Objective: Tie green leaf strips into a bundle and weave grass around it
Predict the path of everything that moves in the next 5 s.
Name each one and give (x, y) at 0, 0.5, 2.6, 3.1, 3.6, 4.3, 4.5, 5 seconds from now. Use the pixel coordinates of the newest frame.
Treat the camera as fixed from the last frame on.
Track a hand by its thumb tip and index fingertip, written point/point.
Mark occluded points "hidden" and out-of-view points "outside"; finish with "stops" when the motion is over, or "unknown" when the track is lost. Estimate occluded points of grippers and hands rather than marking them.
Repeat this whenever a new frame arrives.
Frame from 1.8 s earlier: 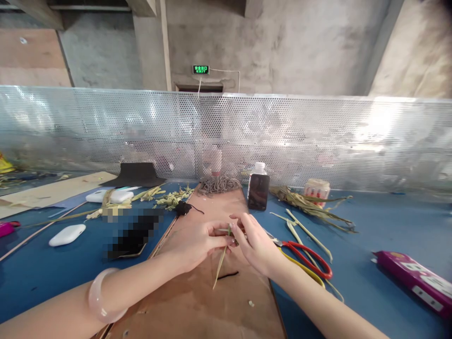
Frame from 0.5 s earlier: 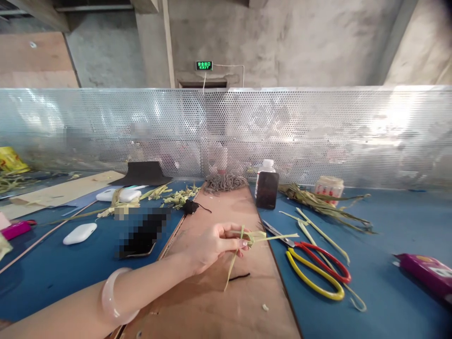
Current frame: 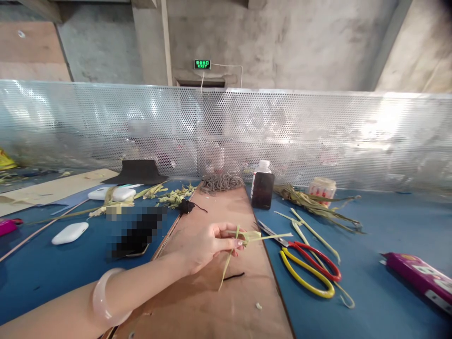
woven green leaf strip bundle: (243, 238) (234, 226) (234, 223) (235, 223) (233, 223) (231, 222) (229, 216) (222, 211)
left hand: (244, 244)/(245, 235) (234, 232)/(236, 222) (229, 226)/(228, 222) (229, 228)/(228, 223) unknown

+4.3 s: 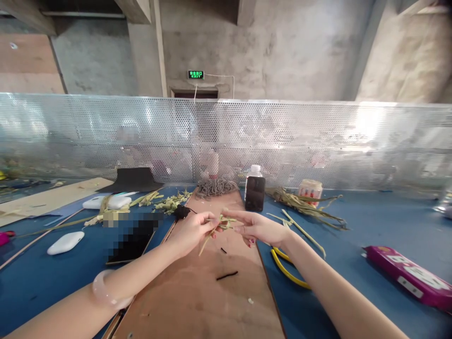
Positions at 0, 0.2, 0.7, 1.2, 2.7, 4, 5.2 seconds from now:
woven green leaf strip bundle: (225, 224) (222, 219) (216, 214) (215, 213) (217, 215) (218, 229) (219, 221)
left hand: (220, 221)/(219, 226) (216, 215)/(215, 222) (203, 204)/(203, 210) (196, 200)/(196, 204) (211, 215)/(216, 211) (212, 217)/(218, 213) (212, 216)/(218, 210)
right hand: (234, 232)/(222, 213) (234, 231)/(223, 208) (233, 230)/(225, 202) (241, 227)/(233, 200) (232, 234)/(225, 212) (215, 243)/(213, 222) (219, 227)/(223, 207)

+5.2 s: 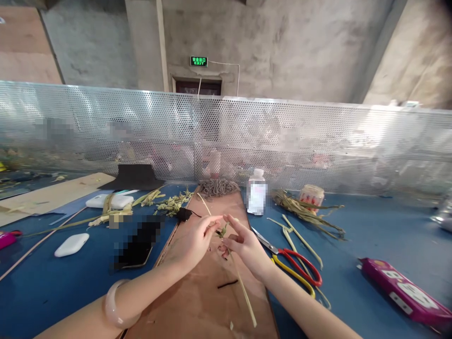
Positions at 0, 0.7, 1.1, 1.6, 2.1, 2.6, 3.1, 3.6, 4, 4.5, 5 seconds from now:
left hand: (215, 226)/(221, 219) (210, 220)/(217, 219) (220, 231)/(224, 228) (216, 229)/(219, 235) (219, 232)/(221, 236) (216, 229)/(219, 233) (219, 226)/(221, 224) (219, 228)/(220, 231) (221, 231)/(221, 237) (216, 227)/(216, 233) (217, 228)/(215, 232)
right hand: (222, 240)/(226, 215) (226, 244)/(223, 216) (227, 239)/(226, 216) (229, 229)/(229, 233) (231, 227)/(232, 230) (227, 243)/(221, 245) (229, 237)/(224, 242) (226, 240)/(222, 226) (227, 237)/(225, 240) (226, 238)/(224, 237) (227, 236)/(220, 240)

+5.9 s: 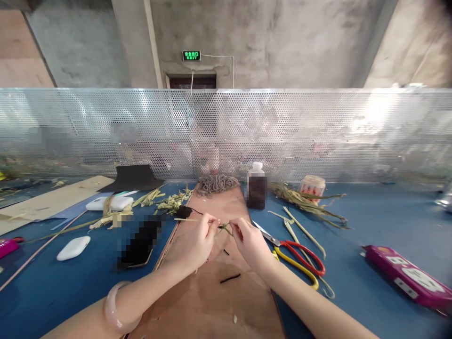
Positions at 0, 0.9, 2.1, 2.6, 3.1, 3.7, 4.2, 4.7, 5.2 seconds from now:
left hand: (216, 225)/(215, 229) (222, 227)/(222, 231) (218, 223)/(217, 229) (215, 224)/(215, 229) (221, 228)/(223, 227) (225, 238)/(226, 233) (224, 232)/(224, 238) (223, 226)/(225, 232) (223, 224)/(223, 236)

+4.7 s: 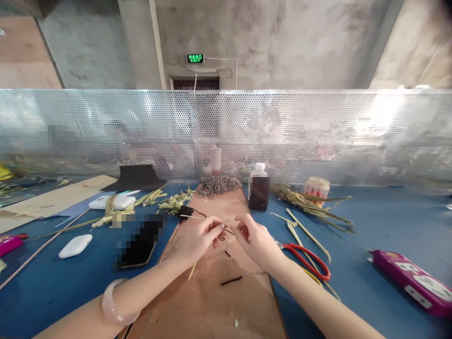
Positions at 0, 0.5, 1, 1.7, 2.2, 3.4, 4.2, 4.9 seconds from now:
left hand: (225, 226)/(226, 233) (224, 224)/(225, 236) (224, 227)/(224, 237) (221, 227)/(220, 236) (221, 230)/(221, 237) (221, 233)/(218, 242) (217, 220)/(218, 227) (223, 229)/(221, 239)
right hand: (233, 228)/(233, 223) (231, 234)/(227, 236) (231, 238)/(228, 238) (232, 232)/(230, 215) (231, 232)/(223, 224) (233, 233)/(225, 227) (232, 235)/(225, 233) (233, 235)/(230, 233)

